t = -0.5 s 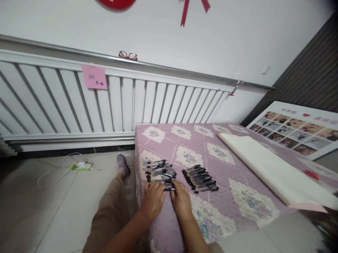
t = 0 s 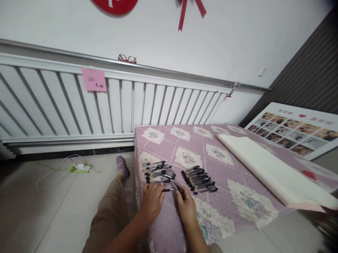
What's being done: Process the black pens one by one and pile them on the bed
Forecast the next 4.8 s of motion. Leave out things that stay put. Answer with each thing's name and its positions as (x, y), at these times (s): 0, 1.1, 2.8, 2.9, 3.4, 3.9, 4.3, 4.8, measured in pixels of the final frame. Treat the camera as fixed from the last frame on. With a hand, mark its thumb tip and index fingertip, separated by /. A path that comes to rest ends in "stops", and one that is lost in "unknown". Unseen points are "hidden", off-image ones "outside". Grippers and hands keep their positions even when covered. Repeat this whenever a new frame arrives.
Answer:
black gel pen: (163, 190) (167, 195) hidden (188, 201) (208, 196) stops
clear and black pen cap: (177, 188) (175, 195) hidden (199, 199) (218, 196) (216, 193) stops

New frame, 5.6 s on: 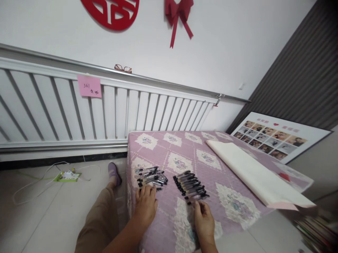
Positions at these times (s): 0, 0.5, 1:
left hand: (154, 199)/(157, 188) (151, 191)/(154, 190) (150, 191)/(152, 190)
right hand: (196, 201)/(195, 202) (162, 195)/(159, 195) (160, 193)/(157, 192)

